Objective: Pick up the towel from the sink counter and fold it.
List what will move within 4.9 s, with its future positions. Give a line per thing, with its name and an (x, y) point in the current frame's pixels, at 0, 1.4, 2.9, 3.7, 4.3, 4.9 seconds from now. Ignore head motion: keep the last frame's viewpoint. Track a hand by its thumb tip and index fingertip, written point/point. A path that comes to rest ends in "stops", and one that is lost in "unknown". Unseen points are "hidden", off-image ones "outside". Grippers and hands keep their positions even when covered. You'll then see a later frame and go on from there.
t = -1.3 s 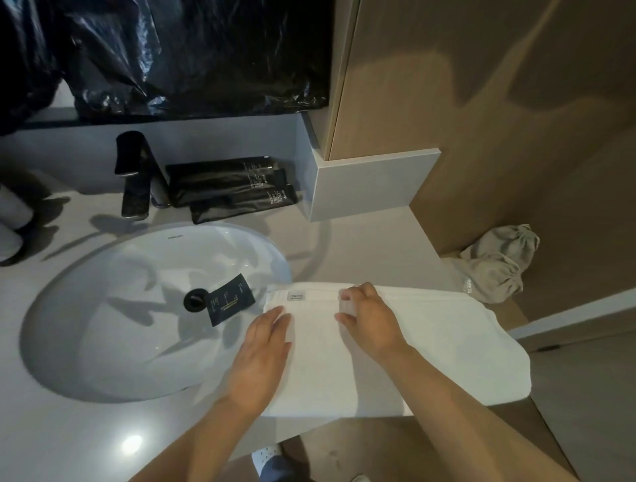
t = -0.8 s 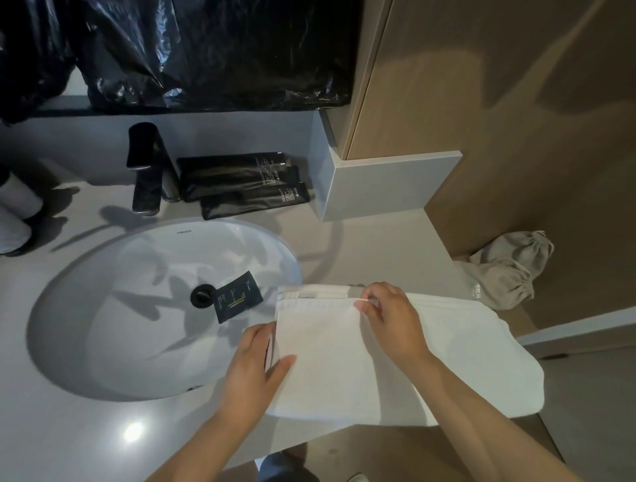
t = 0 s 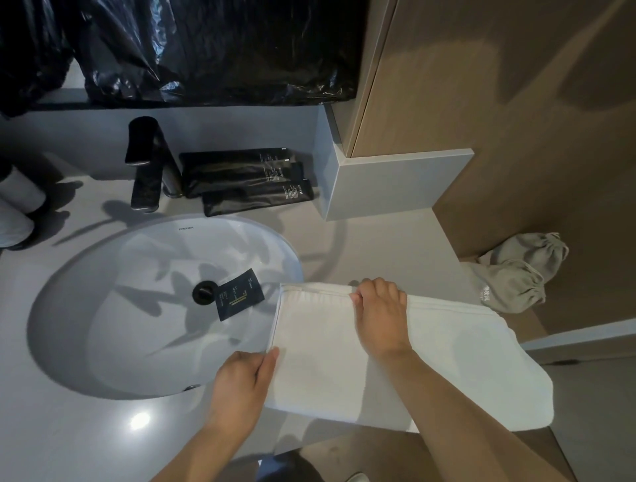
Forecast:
white folded towel: (407, 358) (414, 359) (412, 357) (488, 374) outside outside
left hand: (274, 351)/(256, 386) (281, 352)/(262, 383) (305, 344)/(267, 308) (486, 249)/(469, 261) outside outside
right hand: (359, 295)/(361, 298) (405, 311)/(422, 287) (390, 382)/(399, 346) (599, 367)/(575, 314) outside unknown

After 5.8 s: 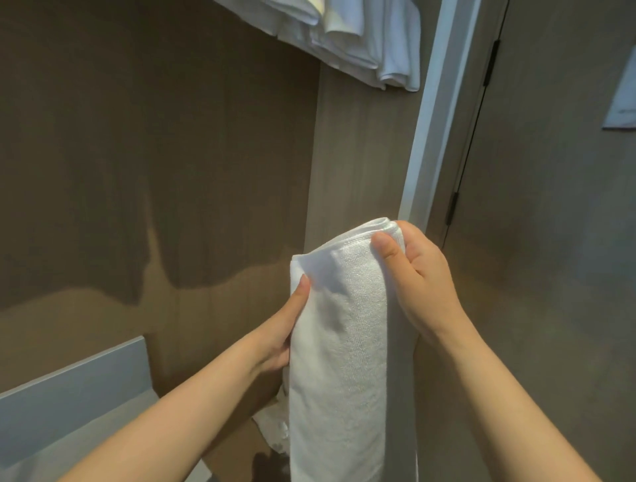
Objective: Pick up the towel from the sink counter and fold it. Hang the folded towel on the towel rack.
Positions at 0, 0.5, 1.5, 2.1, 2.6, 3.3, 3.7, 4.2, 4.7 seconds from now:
white folded towel: (353, 373) (346, 372) outside outside outside outside outside outside outside
left hand: (314, 273)/(343, 290) (307, 304)/(300, 289) outside outside outside outside outside outside outside
right hand: (377, 231)/(364, 242) (393, 232)/(385, 247) (38, 93)/(66, 123) outside unknown

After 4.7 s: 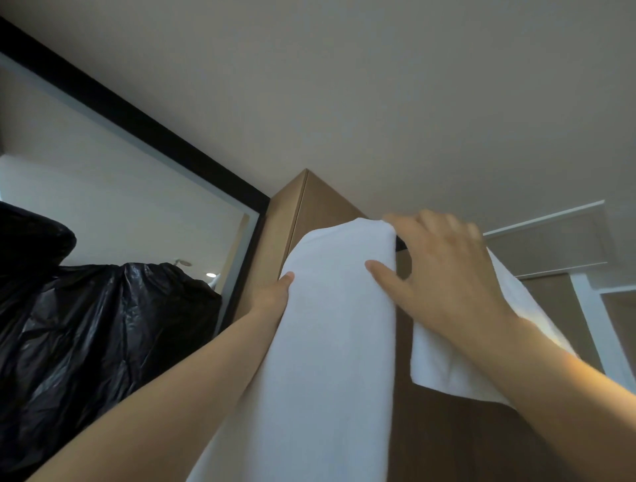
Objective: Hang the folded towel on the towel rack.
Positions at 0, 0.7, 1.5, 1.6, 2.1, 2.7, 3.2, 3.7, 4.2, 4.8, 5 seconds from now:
white folded towel: (323, 363) (327, 348) (333, 343) (331, 342) (329, 337) (333, 337) (335, 333) (339, 333) (330, 332) (334, 344) (335, 337)
left hand: (292, 270)/(285, 289) (297, 250)/(287, 267) (303, 249)/(294, 259) (300, 249)/(295, 261) (303, 259)/(295, 270) (302, 257)/(298, 260) (306, 241)/(306, 249) (317, 270)/(297, 276) (315, 276)/(309, 292) (321, 299)/(312, 307) (317, 280)/(308, 289)
right hand: (369, 260)/(385, 217) (363, 238)/(362, 211) (380, 229)/(389, 227) (372, 234)/(391, 234) (368, 226)/(392, 227) (366, 274)/(371, 231) (363, 235)/(383, 223) (365, 233)/(386, 232) (359, 266)/(385, 218) (376, 270)/(377, 227) (375, 250)/(369, 215)

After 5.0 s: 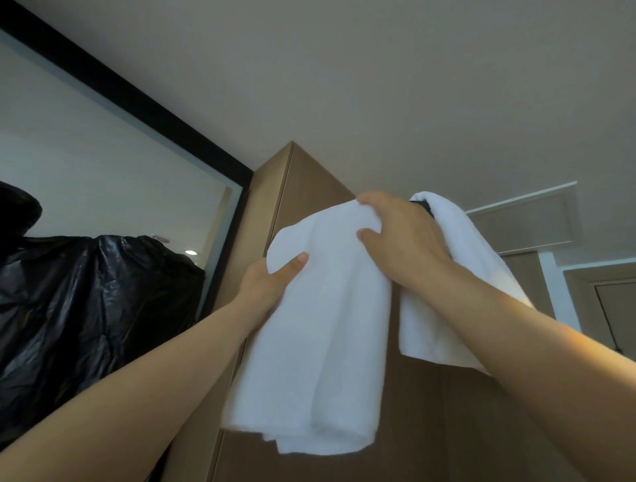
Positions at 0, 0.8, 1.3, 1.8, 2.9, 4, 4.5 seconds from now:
white folded towel: (323, 308) (322, 293) (326, 285) (316, 293) (333, 283) (330, 289) (331, 288)
left hand: (306, 253)/(295, 263) (291, 239)/(293, 272) (289, 250)/(286, 280) (280, 268)/(272, 283) (310, 313)/(338, 305) (340, 382)/(345, 337) (353, 371)/(362, 360)
right hand: (365, 223)/(359, 187) (344, 214)/(369, 201) (345, 211)/(376, 213) (341, 235)/(354, 202) (374, 337)/(385, 344) (383, 320)/(377, 309) (383, 356)/(378, 345)

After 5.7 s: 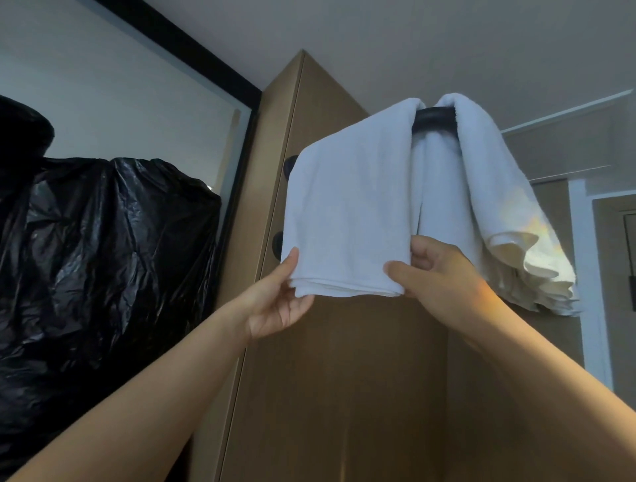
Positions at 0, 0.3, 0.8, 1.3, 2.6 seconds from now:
left hand: (303, 251)/(319, 271) (293, 247)/(299, 257) (312, 251)/(326, 258) (312, 258)/(317, 267) (436, 249)/(435, 247)
right hand: (389, 267)/(381, 264) (380, 264)/(374, 266) (372, 263)/(370, 264) (379, 256)/(409, 238) (506, 243)/(509, 228)

